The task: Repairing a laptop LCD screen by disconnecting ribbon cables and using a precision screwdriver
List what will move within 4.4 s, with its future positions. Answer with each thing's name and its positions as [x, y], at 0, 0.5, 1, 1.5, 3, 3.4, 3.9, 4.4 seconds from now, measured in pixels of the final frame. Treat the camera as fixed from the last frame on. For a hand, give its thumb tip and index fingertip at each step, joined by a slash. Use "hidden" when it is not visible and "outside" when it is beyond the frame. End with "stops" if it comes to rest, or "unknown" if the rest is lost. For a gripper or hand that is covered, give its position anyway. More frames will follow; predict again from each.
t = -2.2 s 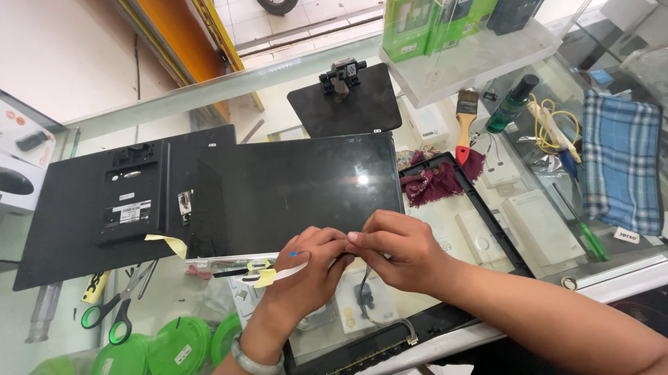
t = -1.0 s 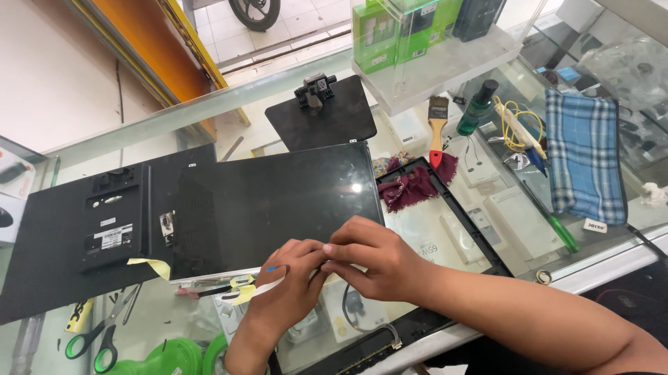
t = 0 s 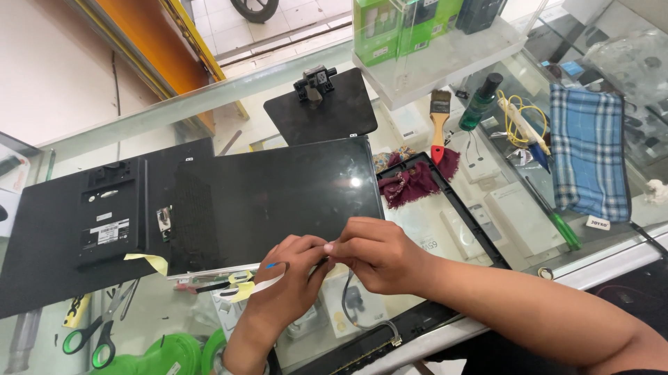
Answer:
black precision screwdriver with pink cap: [212, 288] [212, 288] [212, 288] [212, 288] [212, 288] [369, 329] [354, 241] [374, 214]
left hand: [330, 259]/[334, 255] [331, 258]/[334, 259] [320, 260]/[333, 257] [316, 252]/[328, 254] [314, 255]/[323, 251] [312, 252]/[314, 259] [317, 255]/[326, 255] [318, 257]/[324, 250]
right hand: [339, 248]/[327, 248] [336, 250]/[325, 249] [334, 248]/[328, 245] [329, 245]/[330, 248] [334, 251]/[319, 262] [386, 322]/[363, 320] [350, 250]/[349, 254] [376, 217]/[363, 223]

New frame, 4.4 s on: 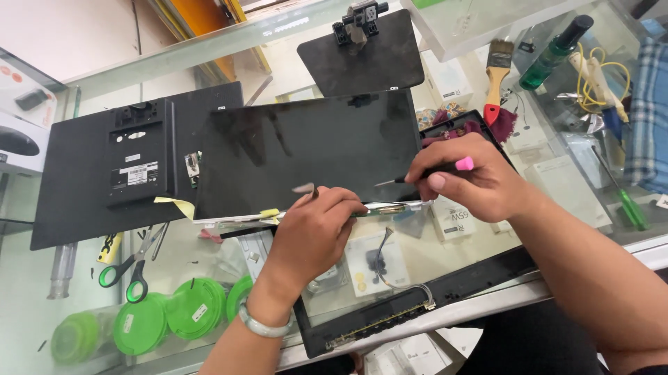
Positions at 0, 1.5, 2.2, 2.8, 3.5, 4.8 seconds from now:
black precision screwdriver with pink cap: [428, 173] [391, 162] [394, 164] [400, 179] [410, 182] [408, 185]
left hand: [351, 218]/[358, 211] [335, 188]/[332, 199] [345, 192]/[347, 199] [354, 207]/[344, 213] [372, 222]/[353, 220] [367, 218]/[341, 223]
right hand: [427, 177]/[410, 183] [380, 218]/[386, 181] [392, 188]/[393, 185] [398, 211]/[398, 207] [406, 215]/[405, 208] [389, 239]/[400, 207]

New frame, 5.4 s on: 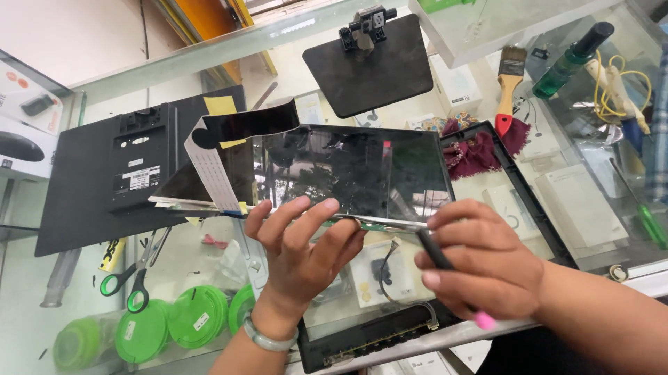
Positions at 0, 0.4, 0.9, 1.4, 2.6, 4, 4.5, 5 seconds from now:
LCD panel with ribbon cable: [313, 177] [316, 176] [315, 175] [316, 175] [310, 183] [303, 189] [299, 183] [275, 202]
black precision screwdriver with pink cap: [438, 258] [434, 248] [434, 219] [437, 211] [380, 200] [389, 198] [426, 186] [425, 252]
left hand: [369, 232]/[348, 232] [373, 231]/[354, 237] [374, 227]/[360, 235] [373, 230]/[368, 230] [369, 246]/[363, 240] [367, 257]/[361, 249] [353, 236]/[337, 233] [292, 244]/[292, 252]
right hand: [436, 292]/[429, 273] [436, 266]/[416, 240] [436, 224]/[421, 214] [439, 204]/[426, 208] [358, 209]/[380, 211] [382, 219]/[398, 147] [422, 193]/[455, 134] [400, 337]/[366, 243]

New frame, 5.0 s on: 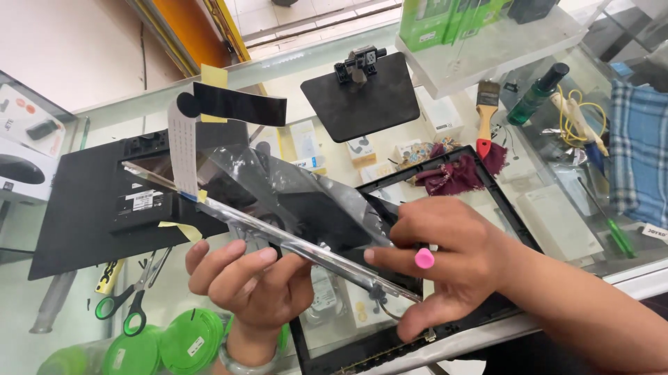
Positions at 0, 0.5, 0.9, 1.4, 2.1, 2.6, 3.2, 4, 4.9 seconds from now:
LCD panel with ribbon cable: [287, 219] [289, 240] [280, 232] [308, 197] [302, 214] stops
black precision screwdriver with pink cap: [424, 260] [376, 274] [357, 262] [391, 202] [428, 222] [385, 195] [384, 226] [379, 233] [373, 229]
left hand: [301, 258]/[299, 267] [296, 293]/[314, 292] [323, 276]/[321, 271] [324, 219]/[331, 229] [321, 251]/[327, 245] [310, 257]/[316, 252] [307, 259]/[311, 252] [307, 268]/[310, 258] [312, 263]/[316, 258]
right hand: [405, 339]/[370, 254] [425, 340]/[347, 310] [394, 351]/[324, 315] [385, 256]/[346, 259] [388, 279]/[388, 221] [391, 194]/[414, 139] [393, 221]/[372, 226] [389, 229]/[368, 236] [371, 221]/[392, 224]

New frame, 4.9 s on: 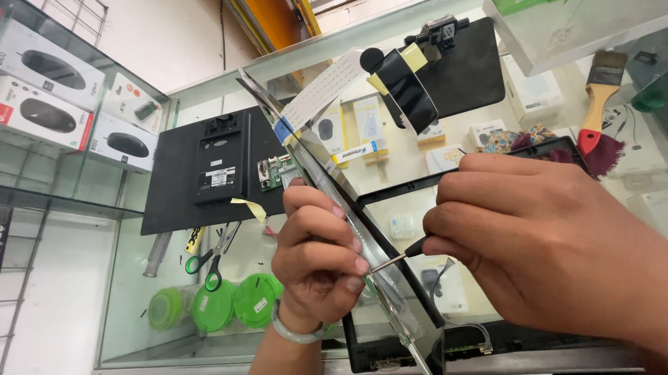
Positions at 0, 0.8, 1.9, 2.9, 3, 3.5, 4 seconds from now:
left hand: [357, 275]/[363, 267] [348, 275]/[358, 267] [351, 277]/[360, 268] [350, 271]/[361, 256] [351, 269]/[362, 255] [359, 272]/[367, 258] [361, 271]/[353, 245]
right hand: [424, 237]/[449, 241] [434, 249]/[432, 234] [428, 252]/[448, 244] [429, 246]/[462, 246] [428, 245]/[455, 240] [435, 240]/[438, 235] [439, 228]/[432, 228]

